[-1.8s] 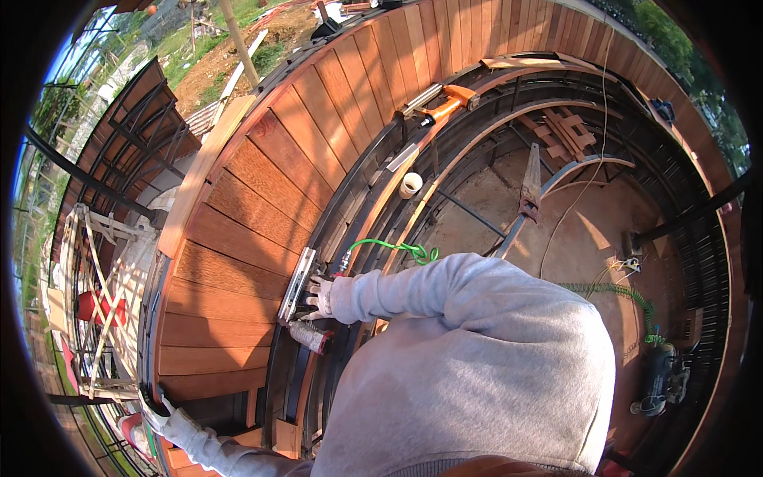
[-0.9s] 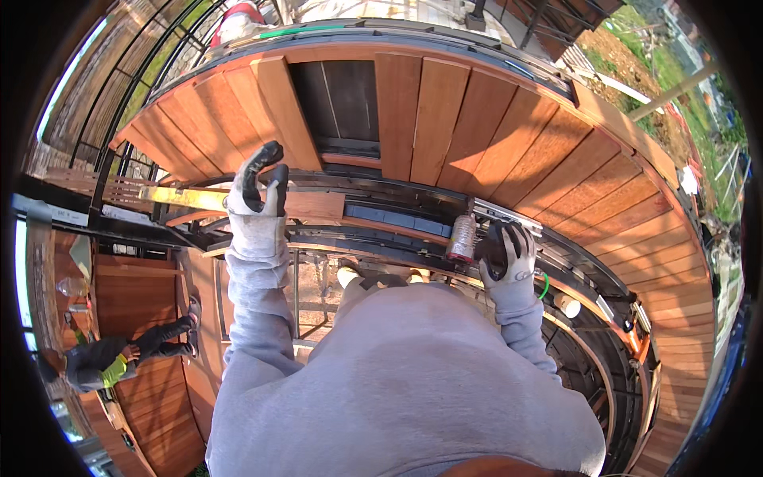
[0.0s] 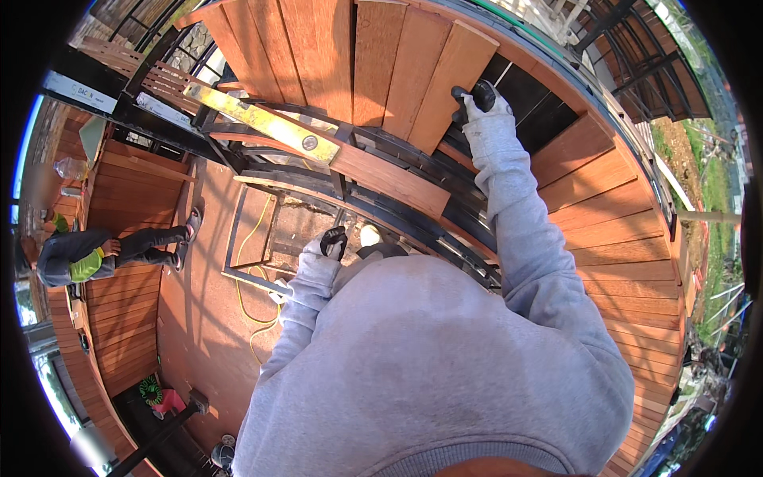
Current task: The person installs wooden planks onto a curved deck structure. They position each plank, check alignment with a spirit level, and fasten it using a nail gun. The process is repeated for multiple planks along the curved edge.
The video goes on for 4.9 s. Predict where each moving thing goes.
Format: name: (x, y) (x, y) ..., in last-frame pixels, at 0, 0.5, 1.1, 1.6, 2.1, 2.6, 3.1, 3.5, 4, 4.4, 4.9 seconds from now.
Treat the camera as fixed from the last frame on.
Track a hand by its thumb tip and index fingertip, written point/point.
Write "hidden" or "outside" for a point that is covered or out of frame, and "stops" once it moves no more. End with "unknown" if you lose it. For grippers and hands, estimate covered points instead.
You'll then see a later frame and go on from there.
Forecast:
reddish wooden plank: (453, 87) (517, 118) (552, 133) (547, 137) (520, 134) (544, 137) (544, 137) (519, 132) (506, 114) (513, 114) (518, 111)
left hand: (341, 244)/(339, 231) (452, 172)/(462, 140) (479, 163)/(477, 138) (465, 168)/(472, 151) (469, 170)/(470, 152) (463, 166)/(468, 150) (467, 168)/(468, 150) (458, 161)/(464, 150) (452, 157)/(456, 144) (458, 164)/(458, 145) (461, 172)/(463, 155)
right hand: (463, 97)/(466, 87) (517, 158)/(519, 145) (566, 147)/(594, 109) (563, 152)/(581, 109) unknown

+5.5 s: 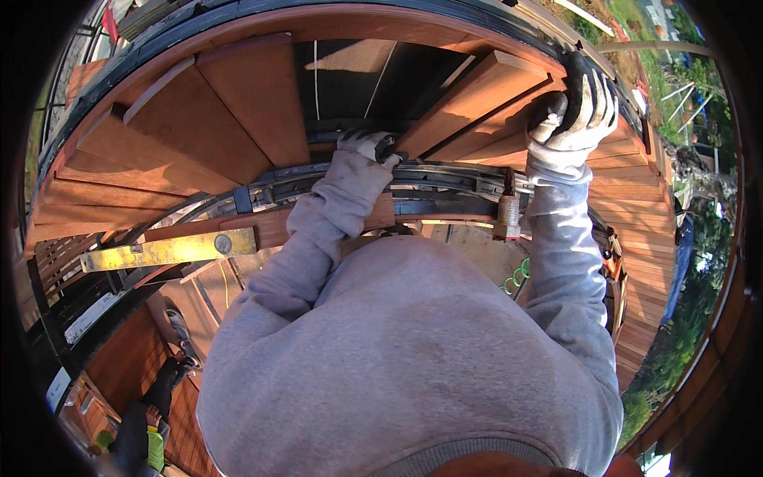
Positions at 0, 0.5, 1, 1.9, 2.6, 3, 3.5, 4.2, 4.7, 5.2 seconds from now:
reddish wooden plank: (465, 105) (462, 107) (470, 111) (468, 120) (470, 111) (468, 110) (468, 112) (470, 114) (434, 91) (429, 87)
left hand: (396, 155)/(388, 138) (397, 151)/(392, 133) (390, 146)/(386, 128) (391, 151)/(381, 125) (394, 145)/(383, 118) (394, 144)/(379, 117) (391, 145)/(379, 117) (388, 143)/(378, 120) (389, 143)/(383, 121) (383, 142)/(378, 118)
right hand: (561, 95)/(578, 61) (558, 90)/(573, 56) (498, 104)/(560, 52) (493, 113)/(546, 57) (492, 103)/(549, 52) (493, 102)/(549, 51) (494, 103)/(550, 52) (494, 108)/(554, 51) (522, 130)/(571, 96) (429, 207)/(429, 167)

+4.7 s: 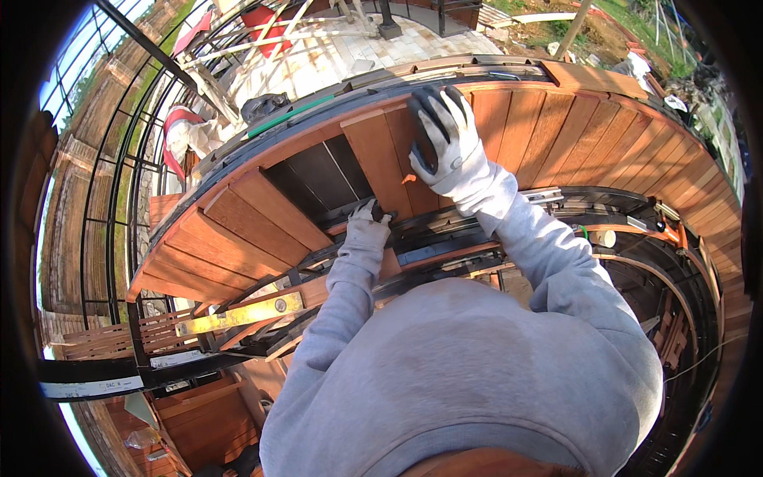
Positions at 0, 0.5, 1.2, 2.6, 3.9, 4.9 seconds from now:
left hand: (391, 217)/(383, 202) (386, 217)/(377, 201) (388, 216)/(373, 201) (371, 276)/(364, 265) (332, 303)/(328, 305) (286, 354)/(248, 351)
right hand: (419, 155)/(410, 111) (417, 249)/(408, 219) (438, 265)/(428, 239) (591, 91)/(578, 56) (364, 279)/(333, 251) (349, 285)/(325, 258)

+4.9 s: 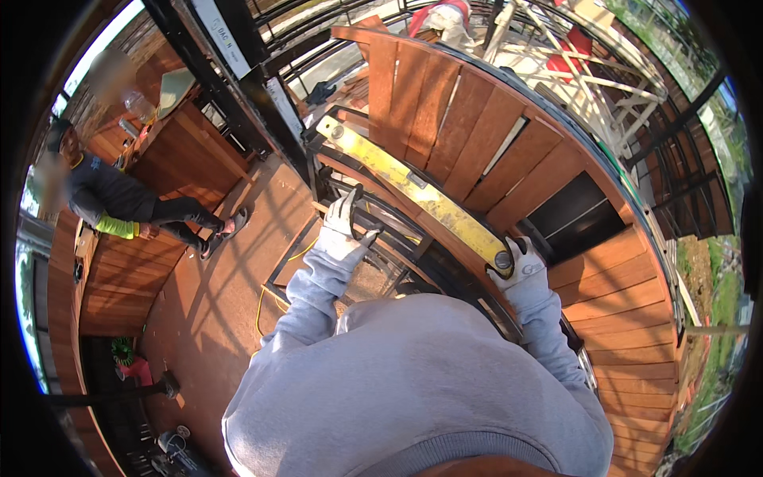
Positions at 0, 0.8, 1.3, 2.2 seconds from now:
yellow spirit level: (415, 188) (651, 343) (683, 346) (679, 345)
left hand: (376, 232)/(363, 190) (579, 224)/(610, 213) (653, 250)/(668, 230) (627, 197)/(628, 172)
right hand: (492, 270)/(509, 238) (642, 411)/(667, 401) (667, 402)/(690, 390) (675, 405)/(686, 394)

